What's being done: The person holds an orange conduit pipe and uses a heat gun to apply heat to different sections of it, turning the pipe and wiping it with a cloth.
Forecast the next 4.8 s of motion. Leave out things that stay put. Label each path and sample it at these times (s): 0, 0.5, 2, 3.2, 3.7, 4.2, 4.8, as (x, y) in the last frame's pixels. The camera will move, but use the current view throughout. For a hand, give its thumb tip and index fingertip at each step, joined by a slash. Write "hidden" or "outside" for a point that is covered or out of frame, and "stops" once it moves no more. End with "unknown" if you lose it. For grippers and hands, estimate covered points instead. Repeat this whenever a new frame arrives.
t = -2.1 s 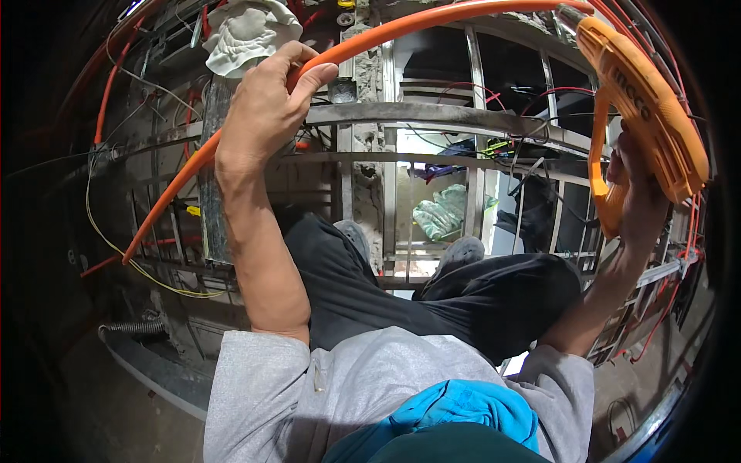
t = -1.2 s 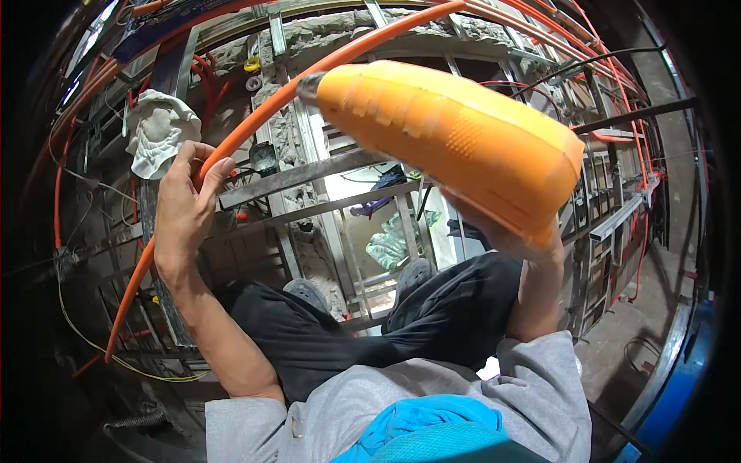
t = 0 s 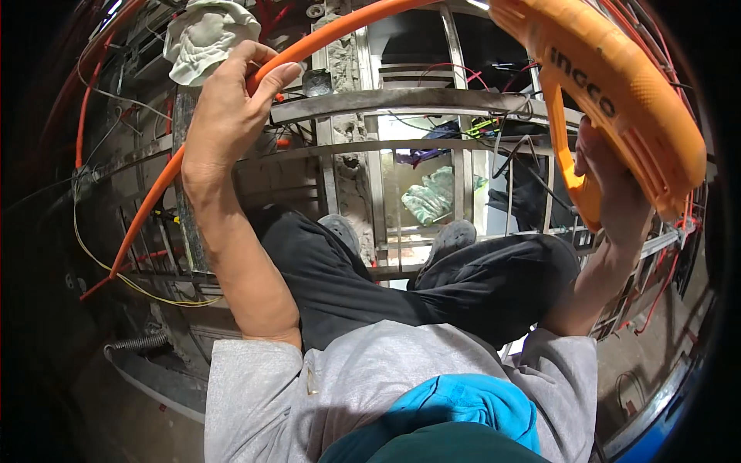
orange conduit pipe: (284, 58) (303, 54) (302, 55) (300, 52) (300, 51) (291, 54) (292, 54)
orange Ingco heat gun: (608, 93) (592, 96) (633, 80) (634, 84) (626, 83) (562, 97) (632, 89)
right hand: (585, 135)/(589, 123) (571, 150)/(583, 130) (606, 118)/(614, 101) (609, 120)/(615, 107) (605, 129)/(607, 121) (557, 164)/(575, 134) (603, 136)/(608, 121)

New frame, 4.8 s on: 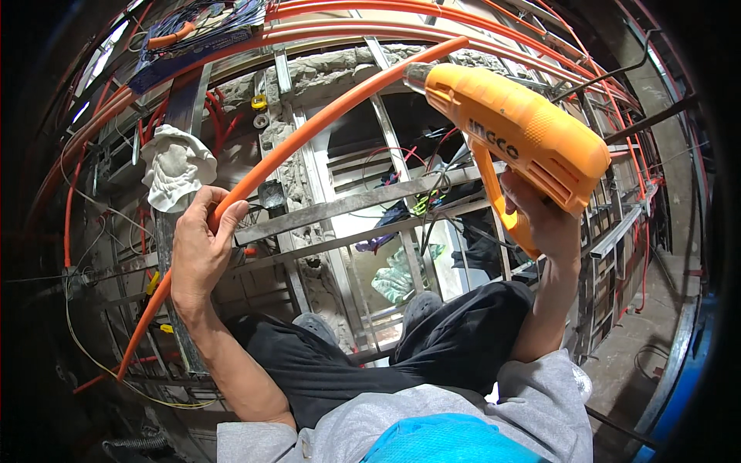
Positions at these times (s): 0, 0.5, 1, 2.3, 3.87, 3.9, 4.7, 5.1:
orange Ingco heat gun: (523, 127) (531, 117) (485, 150) (524, 120) (522, 127) (525, 125) (504, 144) (464, 177)
right hand: (505, 184)/(509, 167) (517, 167)/(520, 156) (478, 209)/(486, 185) (505, 170)/(510, 156) (502, 185)/(506, 176) (505, 181)/(509, 172) (491, 205)/(499, 180) (475, 232)/(483, 198)

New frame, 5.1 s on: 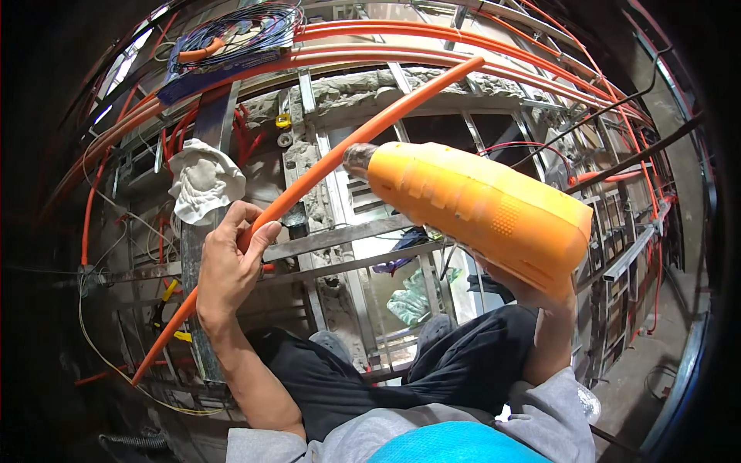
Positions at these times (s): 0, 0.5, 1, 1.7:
orange Ingco heat gun: (484, 205) (536, 153) (529, 161) (509, 178)
right hand: (493, 258)/(501, 225) (519, 208)/(524, 190) (516, 213)/(522, 195) (500, 232)/(509, 207)

